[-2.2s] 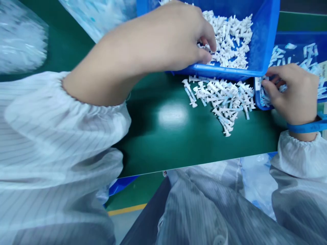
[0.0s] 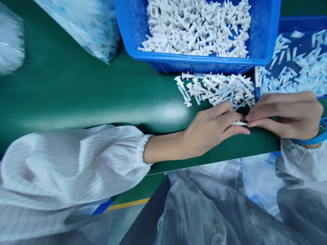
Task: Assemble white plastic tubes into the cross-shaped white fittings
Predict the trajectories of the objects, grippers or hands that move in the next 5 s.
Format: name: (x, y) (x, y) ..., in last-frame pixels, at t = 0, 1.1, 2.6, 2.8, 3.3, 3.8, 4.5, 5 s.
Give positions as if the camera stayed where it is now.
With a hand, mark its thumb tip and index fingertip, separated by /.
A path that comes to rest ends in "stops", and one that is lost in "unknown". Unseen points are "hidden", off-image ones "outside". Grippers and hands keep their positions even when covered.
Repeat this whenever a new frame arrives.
white cross-shaped fitting: (238, 123) (240, 119) (239, 116) (240, 117) (237, 118) (234, 117) hidden hidden
small white plastic tube: (247, 124) (246, 119) (252, 114) (254, 113) (246, 117) (241, 117) hidden hidden
left hand: (249, 135)/(241, 122) (241, 123)/(248, 117) (246, 121)/(242, 118) (245, 121)/(241, 118) (243, 120)/(240, 121) (238, 119)/(235, 122) (239, 122)/(236, 124) unknown
right hand: (249, 124)/(244, 129) (251, 119)/(244, 126) (253, 119)/(245, 115) (253, 116)/(248, 114) (247, 117)/(241, 120) (249, 113)/(234, 123) (248, 117)/(242, 121) (271, 85)/(271, 76)

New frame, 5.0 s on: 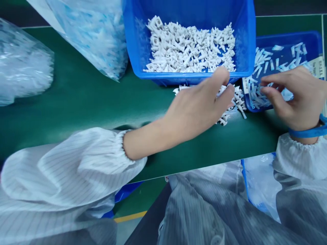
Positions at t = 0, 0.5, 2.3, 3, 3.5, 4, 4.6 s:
white cross-shaped fitting: hidden hidden hidden (258, 61) (242, 89) (246, 94) (238, 107)
small white plastic tube: hidden hidden hidden (268, 72) (252, 86) (252, 93) (242, 106)
right hand: (257, 91)/(256, 84) (257, 84)/(260, 84) (261, 76)/(259, 73) (264, 80)/(266, 73) (251, 91)/(249, 87) (250, 94)/(246, 93) (245, 104)/(237, 112)

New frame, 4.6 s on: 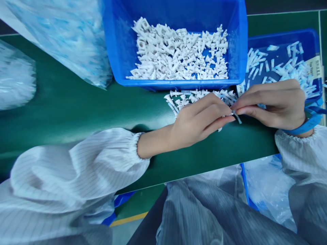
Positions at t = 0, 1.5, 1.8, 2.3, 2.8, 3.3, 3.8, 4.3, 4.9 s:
white cross-shaped fitting: (231, 113) (226, 106) (224, 105) (225, 105) (225, 109) (223, 111) (223, 111) (223, 108) (227, 107)
small white plastic tube: (235, 112) hidden hidden (233, 103) (235, 107) (231, 110) (231, 110) (229, 107) (235, 105)
left hand: (234, 123)/(227, 116) (232, 115)/(220, 119) (231, 115)/(223, 114) (229, 112)/(235, 105) (229, 116)/(237, 108) (227, 116)/(235, 108) (226, 118)/(235, 110) (227, 115)/(233, 108) (227, 112)/(226, 101)
right hand: (238, 110)/(231, 119) (230, 105)/(226, 112) (229, 103)/(224, 112) (236, 103)/(233, 103) (236, 112)/(233, 110) (231, 113)/(227, 115) (228, 113)/(225, 114) (230, 108)/(226, 110) (234, 109)/(230, 107)

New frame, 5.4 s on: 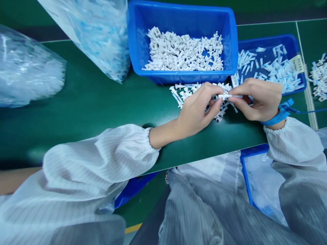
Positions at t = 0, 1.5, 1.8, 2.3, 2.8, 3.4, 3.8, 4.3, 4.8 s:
pile of assembled white fittings: (202, 95) (202, 95) (202, 95) (202, 95) (202, 95) (213, 100) stops
deep blue bin of fittings: (183, 44) (183, 44) (183, 44) (183, 44) (183, 44) (183, 44) (183, 44) (183, 44) (179, 32)
shallow blue tray of tubes: (268, 68) (268, 68) (268, 68) (268, 68) (268, 68) (268, 68) (268, 68) (268, 68) (274, 56)
small white plastic tube: (235, 97) (230, 101) (230, 101) hidden hidden hidden hidden hidden hidden
left hand: (221, 101)/(226, 96) (224, 107)/(229, 101) (220, 105)/(229, 103) (219, 106)/(229, 105) (223, 108)/(227, 109) (204, 107)/(192, 87) (209, 115)/(190, 86) (213, 119)/(199, 90) (213, 121)/(201, 92)
right hand: (228, 100)/(224, 98) (231, 103)/(227, 104) (231, 103)/(225, 107) (234, 101)/(223, 106) (229, 106)/(226, 109) (233, 118)/(233, 108) (224, 129)/(226, 110) (215, 131)/(222, 102) (220, 118)/(231, 86)

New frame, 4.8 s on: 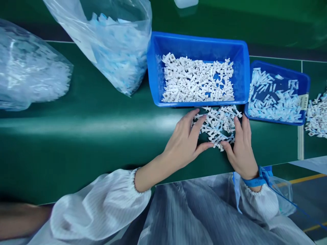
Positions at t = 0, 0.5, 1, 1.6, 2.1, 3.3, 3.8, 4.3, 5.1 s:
pile of assembled white fittings: (218, 125) (217, 125) (217, 131) (227, 134) (254, 139) (308, 138) (320, 134) outside (325, 126)
left hand: (214, 146)/(207, 117) (215, 147)/(210, 116) (218, 154)/(212, 119) (228, 163)/(226, 124) (250, 166)/(251, 129) (294, 152)/(298, 131) (298, 144)/(308, 127) (319, 142)/(323, 129) (257, 115)/(257, 114)
right hand: (220, 141)/(236, 116) (222, 126)/(226, 107) (220, 136)/(222, 115) (219, 147)/(223, 122) (246, 145)/(246, 124) (312, 134)/(299, 124) outside/(319, 123) (277, 153)/(301, 141) (311, 129)/(315, 120)

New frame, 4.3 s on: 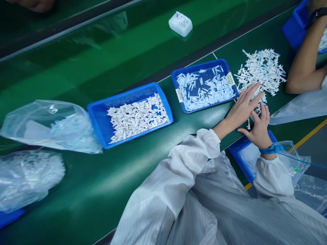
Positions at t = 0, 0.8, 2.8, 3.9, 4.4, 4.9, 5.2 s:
pile of assembled white fittings: (257, 99) (253, 91) hidden hidden hidden hidden hidden
shallow blue tray of tubes: (204, 86) (204, 85) (195, 82) stops
left hand: (257, 104)/(260, 90) (204, 109)/(207, 107) unknown
right hand: (239, 128)/(249, 109) (251, 95)/(251, 86) (197, 81)/(199, 77) (200, 79)/(193, 82) (194, 80)/(194, 77) (193, 81)/(193, 81) (192, 85)/(188, 80)

